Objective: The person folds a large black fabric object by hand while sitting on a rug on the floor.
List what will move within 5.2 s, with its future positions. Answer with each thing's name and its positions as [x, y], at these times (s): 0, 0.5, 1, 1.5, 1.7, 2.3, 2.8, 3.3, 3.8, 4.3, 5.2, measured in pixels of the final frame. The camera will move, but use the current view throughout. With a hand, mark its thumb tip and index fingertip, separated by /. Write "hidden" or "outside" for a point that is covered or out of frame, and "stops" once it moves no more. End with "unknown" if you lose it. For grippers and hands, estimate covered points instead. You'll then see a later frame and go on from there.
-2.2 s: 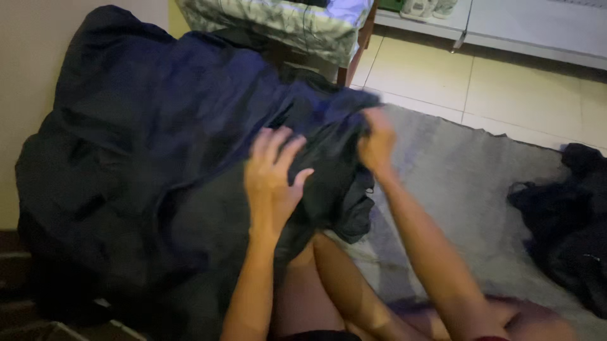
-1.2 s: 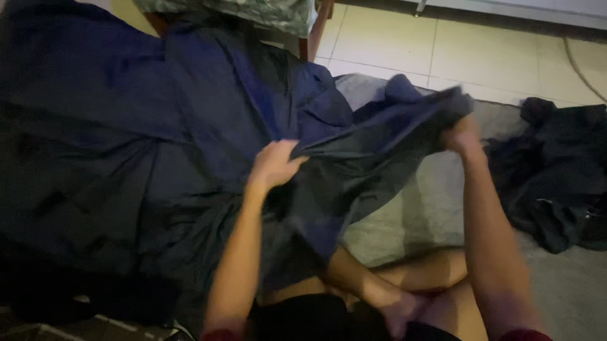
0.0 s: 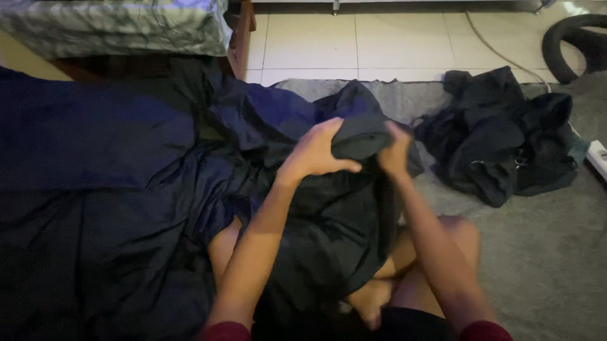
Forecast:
large black fabric: [266, 161] [263, 176] [281, 196] [290, 184] [297, 191] [290, 184] [289, 189] [287, 185] [285, 191] [285, 184] [295, 199]
left hand: [360, 177]/[351, 133] [375, 179]/[375, 179] [300, 166]/[304, 151] [310, 129]/[304, 123] [320, 134]/[330, 141] [287, 128]/[290, 127] [298, 155]/[305, 150] [237, 125]/[246, 113] [298, 139]/[304, 134] [283, 139]/[281, 124] [331, 161]/[330, 155]
right hand: [382, 145]/[385, 108] [358, 201]/[346, 137] [388, 133]/[401, 111] [389, 133]/[421, 113] [356, 156]/[365, 136] [391, 143]/[387, 132] [379, 140]/[369, 137] [385, 138]/[384, 129] [371, 152]/[388, 102] [468, 111]/[484, 86] [330, 156]/[327, 147]

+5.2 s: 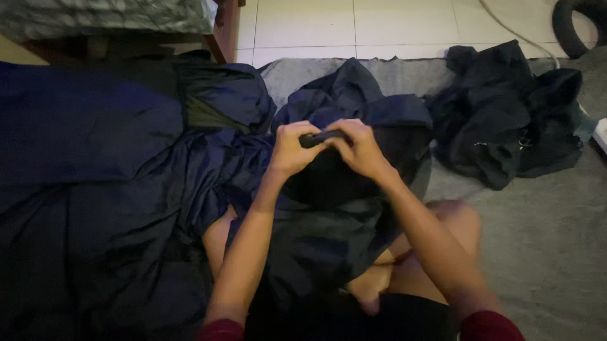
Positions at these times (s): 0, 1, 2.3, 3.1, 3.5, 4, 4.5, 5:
large black fabric: [289, 189] [287, 185] [276, 178] [276, 174] [283, 155] [276, 169] [279, 178] [270, 179]
left hand: [327, 149]/[325, 142] [315, 155]/[310, 146] [332, 166]/[331, 146] [341, 170]/[339, 157] [323, 180]/[320, 174] [347, 206]/[344, 145] [355, 185]/[365, 176] [334, 145]/[329, 138]
right hand: [326, 143]/[322, 134] [368, 110]/[362, 119] [353, 181]/[348, 140] [342, 168]/[334, 170] [408, 117]/[396, 128] [359, 167]/[361, 148] [357, 191]/[342, 178] [396, 176]/[385, 114]

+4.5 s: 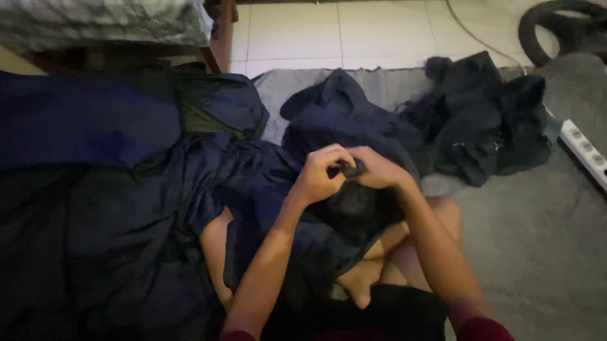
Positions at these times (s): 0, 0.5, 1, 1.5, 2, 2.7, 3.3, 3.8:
large black fabric: [275, 175] [266, 179] [303, 159] [271, 161] [295, 167] [273, 159] [291, 157] [300, 164]
left hand: [346, 181]/[355, 171] [325, 146]/[321, 139] [376, 62]/outside [328, 168]/[333, 155] [290, 179]/[286, 170] [336, 205]/[319, 174] [292, 197]/[300, 189] [315, 114]/[327, 105]
right hand: [348, 187]/[334, 175] [383, 174]/[371, 116] [418, 29]/[424, 5] [339, 183]/[325, 146] [406, 133]/[401, 103] [379, 166]/[367, 126] [419, 128]/[413, 116] [364, 158]/[358, 126]

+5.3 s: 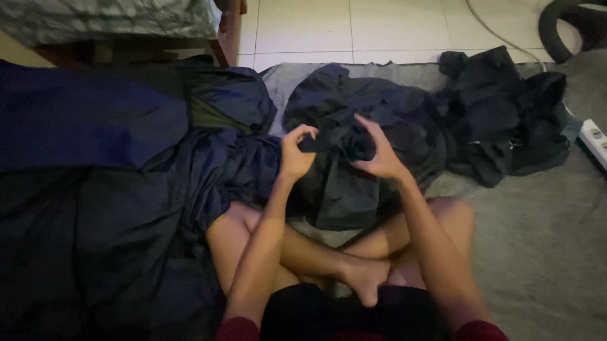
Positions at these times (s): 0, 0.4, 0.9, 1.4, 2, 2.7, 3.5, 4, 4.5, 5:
large black fabric: [270, 161] [279, 161] [279, 164] [280, 166] [280, 159] [277, 162] [279, 163] [286, 158] [290, 151] [282, 162]
left hand: [323, 148]/[321, 140] [355, 167]/[352, 150] [344, 153]/[339, 145] [345, 172]/[335, 168] [327, 188]/[334, 177] [324, 186]/[326, 181] [323, 169]/[322, 170] [332, 171]/[319, 167] [333, 181]/[331, 175] [334, 179]/[330, 166]
right hand: [351, 168]/[353, 118] [345, 139]/[347, 134] [335, 160]/[351, 131] [408, 75]/[407, 76] [375, 174]/[365, 128] [409, 142]/[391, 120] [338, 185]/[332, 171] [329, 171]/[328, 167] [331, 176]/[331, 171] [330, 180]/[329, 173]

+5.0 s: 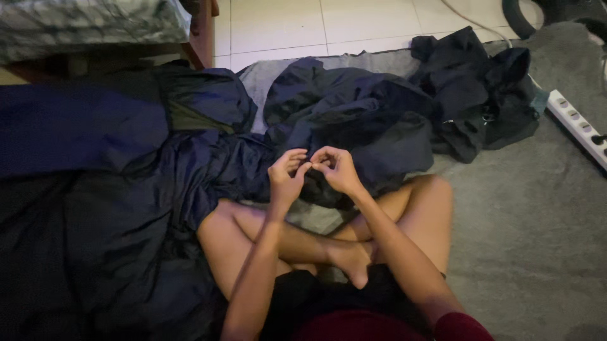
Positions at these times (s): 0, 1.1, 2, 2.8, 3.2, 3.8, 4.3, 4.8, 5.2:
large black fabric: [261, 156] [256, 156] [257, 160] [256, 155] [268, 143] [264, 149] stops
left hand: [313, 168]/[308, 155] [310, 160]/[300, 149] [309, 167]/[306, 170] [305, 174]/[308, 171] [276, 172]/[275, 165] [304, 164]/[307, 166] [320, 161]/[323, 154] [317, 155]/[321, 151] [313, 158]/[317, 154]
right hand: [310, 169]/[308, 162] [307, 166]/[304, 158] [307, 171]/[308, 169] [311, 172]/[310, 172] [333, 155]/[333, 157] [331, 159]/[331, 160] [324, 161]/[325, 158] [345, 146]/[358, 133] [346, 142]/[345, 141]

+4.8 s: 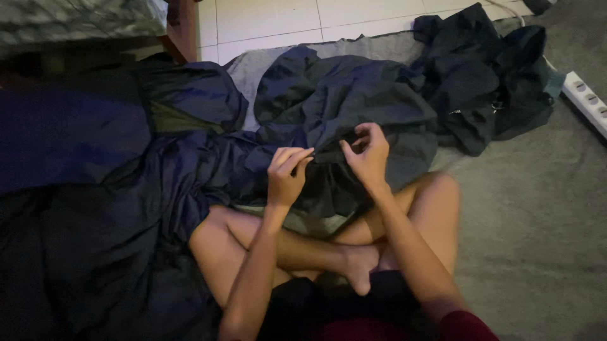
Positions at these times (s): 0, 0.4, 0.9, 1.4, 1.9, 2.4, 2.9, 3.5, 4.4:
large black fabric: [261, 152] [257, 153] [256, 157] [257, 158] [258, 159] [256, 160] [254, 160] [252, 162] [262, 158]
left hand: [312, 159]/[315, 154] [307, 162]/[311, 158] [310, 173]/[313, 170] [312, 172]/[312, 169] [315, 171]/[312, 174] [317, 162]/[315, 164] [317, 168]/[310, 156] [317, 169]/[312, 155] [322, 163]/[324, 159]
right hand: [342, 145]/[356, 132] [343, 142]/[342, 141] [365, 85]/[368, 57] [313, 173]/[313, 164] [322, 173]/[321, 171] [319, 156]/[322, 158] [333, 150]/[334, 155] [334, 152]/[335, 155] [330, 158]/[339, 155]

